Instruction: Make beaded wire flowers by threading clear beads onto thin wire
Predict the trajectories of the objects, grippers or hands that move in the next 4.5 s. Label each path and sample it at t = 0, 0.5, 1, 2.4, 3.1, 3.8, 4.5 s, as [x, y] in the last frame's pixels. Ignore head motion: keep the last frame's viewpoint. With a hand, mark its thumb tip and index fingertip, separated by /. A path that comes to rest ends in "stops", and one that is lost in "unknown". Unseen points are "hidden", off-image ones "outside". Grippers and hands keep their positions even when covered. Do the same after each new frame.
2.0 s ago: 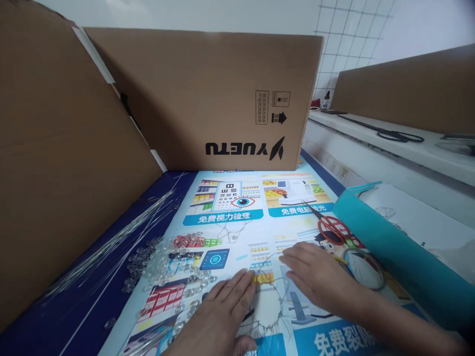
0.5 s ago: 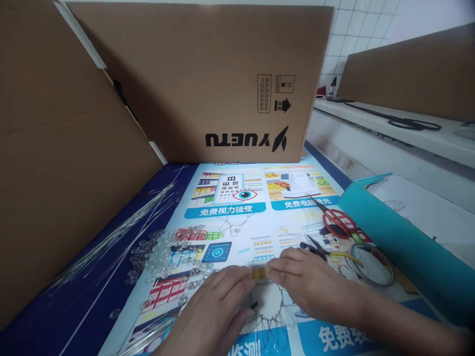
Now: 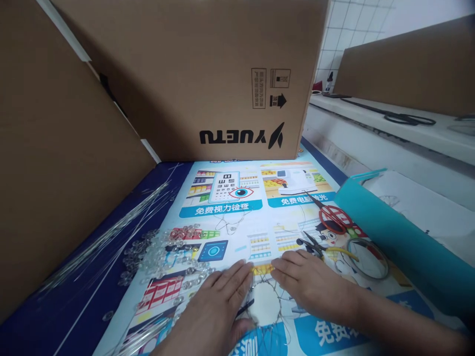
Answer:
left hand: [247, 317]/[258, 275] [251, 320]/[258, 275] [247, 328]/[258, 279] [247, 306]/[259, 285] [238, 300]/[266, 299] [240, 301]/[267, 295] [261, 347]/[273, 289]
right hand: [286, 283]/[271, 275] [284, 288]/[280, 280] [287, 312]/[274, 275] [290, 312]/[284, 289] [291, 310]/[292, 302] [292, 312]/[293, 301] [303, 323]/[281, 273]

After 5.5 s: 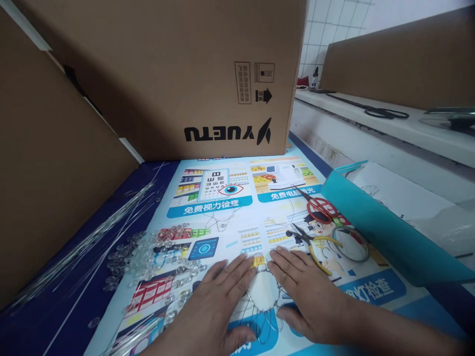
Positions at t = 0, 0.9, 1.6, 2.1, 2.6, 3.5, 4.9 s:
right hand: [283, 315]/[268, 267] [277, 321]/[269, 267] [278, 317]/[270, 269] [281, 327]/[269, 265] [284, 324]/[268, 268] [288, 321]/[271, 271] [275, 338]/[267, 276]

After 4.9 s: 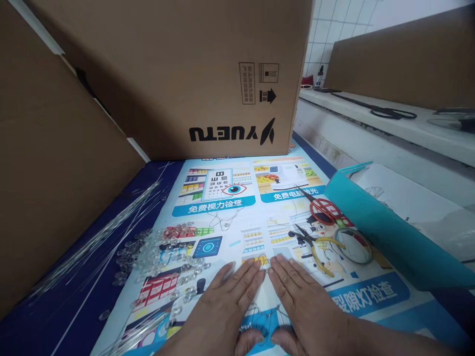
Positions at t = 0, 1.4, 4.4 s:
left hand: [258, 334]/[267, 278] [261, 338]/[261, 274] [253, 342]/[266, 315]
right hand: [277, 337]/[269, 277] [271, 318]/[270, 267] [286, 340]/[271, 301]

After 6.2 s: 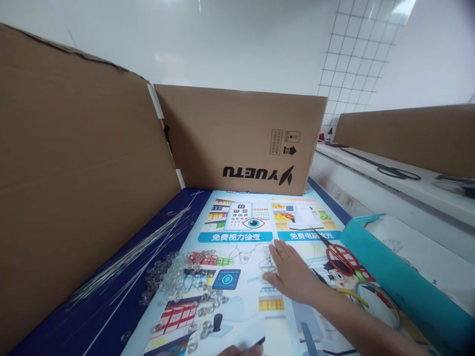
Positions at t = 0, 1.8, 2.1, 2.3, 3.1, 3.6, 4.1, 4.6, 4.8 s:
large wire flower frame: hidden hidden [274, 308] [274, 312] [273, 326] [274, 331] stops
small wire flower frame: [251, 257] [266, 260] [277, 248] stops
right hand: [265, 275]/[271, 247] [272, 282]/[271, 285] [291, 329]/[282, 328] [297, 334]/[285, 334] [303, 339]/[295, 318] outside/[285, 307] outside/[287, 314] outside/[286, 321] outside/[286, 322]

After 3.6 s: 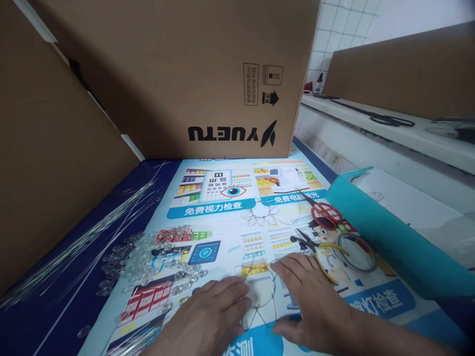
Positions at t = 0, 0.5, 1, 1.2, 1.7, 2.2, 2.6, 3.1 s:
left hand: [239, 323]/[256, 302] [250, 323]/[261, 304] [251, 320]/[261, 303] [251, 320]/[259, 303] [249, 322]/[260, 300] [245, 326]/[255, 299] [247, 317]/[255, 296] [227, 299]/[242, 285]
right hand: [276, 330]/[271, 268] [278, 318]/[272, 274] [277, 320]/[272, 280] [277, 321]/[272, 281] [278, 320]/[271, 281] [282, 321]/[272, 290] [283, 321]/[272, 295] [284, 309]/[276, 294]

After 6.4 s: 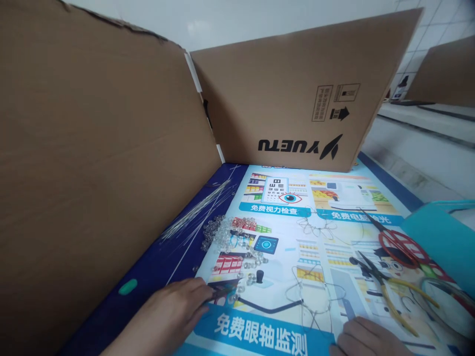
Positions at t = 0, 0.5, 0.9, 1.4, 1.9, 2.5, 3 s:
large wire flower frame: [317, 300] [317, 300] [317, 294] [318, 285] [318, 283] [318, 283] [320, 273]
left hand: [205, 299]/[212, 302] [197, 301]/[210, 306] [190, 303]/[193, 313] [201, 303]/[202, 313] [202, 299]/[209, 307] [201, 298]/[203, 309] [189, 299]/[190, 310]

